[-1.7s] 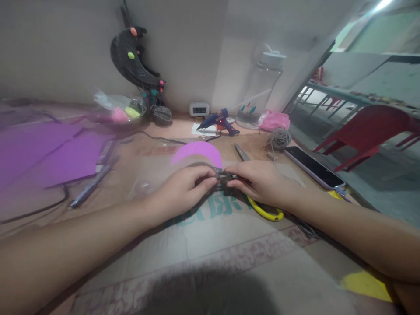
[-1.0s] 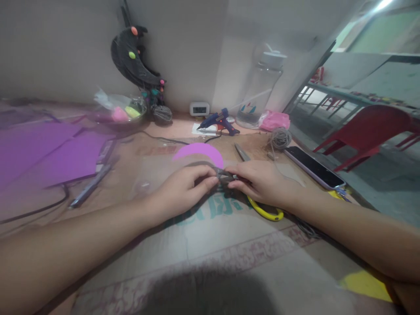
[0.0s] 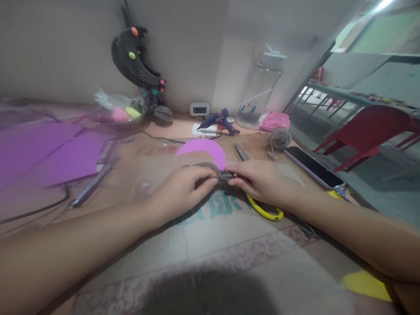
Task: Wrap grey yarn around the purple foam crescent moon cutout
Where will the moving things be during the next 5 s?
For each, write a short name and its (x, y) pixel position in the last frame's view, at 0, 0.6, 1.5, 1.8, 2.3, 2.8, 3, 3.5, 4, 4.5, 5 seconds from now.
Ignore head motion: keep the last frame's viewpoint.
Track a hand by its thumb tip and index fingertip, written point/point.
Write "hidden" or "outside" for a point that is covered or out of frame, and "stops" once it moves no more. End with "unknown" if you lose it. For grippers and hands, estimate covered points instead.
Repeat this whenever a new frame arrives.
purple foam crescent moon: (209, 147) (208, 149) (206, 151) (206, 151) (203, 160) (205, 151) (205, 150) (232, 142) (216, 141) (212, 145) (217, 143)
left hand: (217, 180)/(215, 188) (219, 183)/(215, 187) (218, 185)/(214, 189) (219, 187)/(216, 189) (219, 184)/(217, 187) (221, 181)/(217, 188) (221, 182)/(217, 186) (216, 176)/(221, 175) (218, 178)/(216, 181) stops
right hand: (230, 182)/(224, 171) (228, 188)/(221, 174) (230, 188)/(221, 175) (230, 188)/(222, 176) (231, 188)/(221, 176) (229, 193)/(221, 178) (229, 192)/(221, 177) (229, 189)/(223, 175) (229, 181)/(225, 170) stops

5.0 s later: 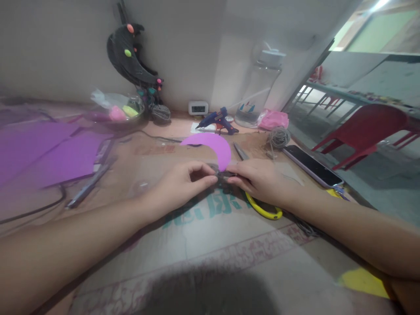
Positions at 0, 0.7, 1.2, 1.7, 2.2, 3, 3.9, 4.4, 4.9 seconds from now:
purple foam crescent moon: (215, 142) (212, 143) (215, 141) (209, 144) (209, 144) (209, 144) (215, 142) (209, 144) (204, 148)

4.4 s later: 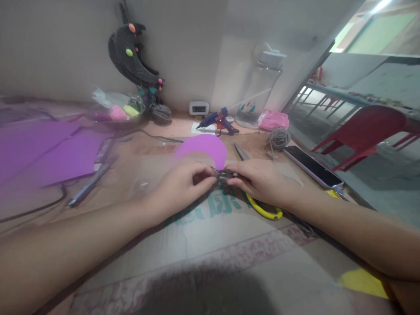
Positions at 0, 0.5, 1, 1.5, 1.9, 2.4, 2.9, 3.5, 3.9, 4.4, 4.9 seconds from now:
purple foam crescent moon: (209, 144) (205, 148) (202, 153) (208, 146) (204, 148) (203, 152) (204, 152) (211, 146) (206, 148) stops

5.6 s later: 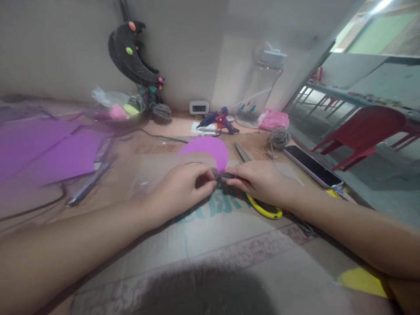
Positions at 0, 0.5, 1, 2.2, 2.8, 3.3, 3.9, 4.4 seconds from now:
purple foam crescent moon: (212, 146) (215, 150) (218, 153) (216, 156) stops
right hand: (227, 183)/(223, 174) (228, 182)/(231, 172) (234, 179)/(222, 165) (233, 180)/(218, 164) (234, 181)/(219, 164) (231, 182)/(226, 169) (226, 183)/(225, 173) (226, 183)/(228, 177)

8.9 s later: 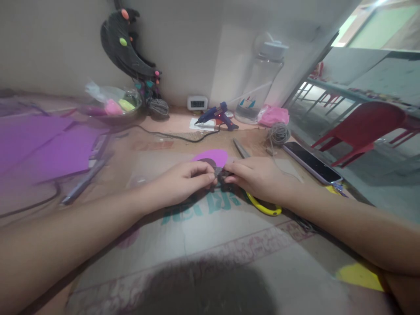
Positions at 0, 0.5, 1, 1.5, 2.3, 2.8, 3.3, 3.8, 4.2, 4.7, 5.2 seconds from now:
right hand: (225, 179)/(225, 172) (225, 179)/(224, 171) (226, 179)/(225, 172) (226, 180)/(226, 172) (225, 180)/(226, 171) (226, 179)/(225, 172) (226, 179)/(225, 171) (226, 179)/(225, 172) (225, 180)/(224, 171) (225, 179)/(225, 172) (229, 172)/(229, 162)

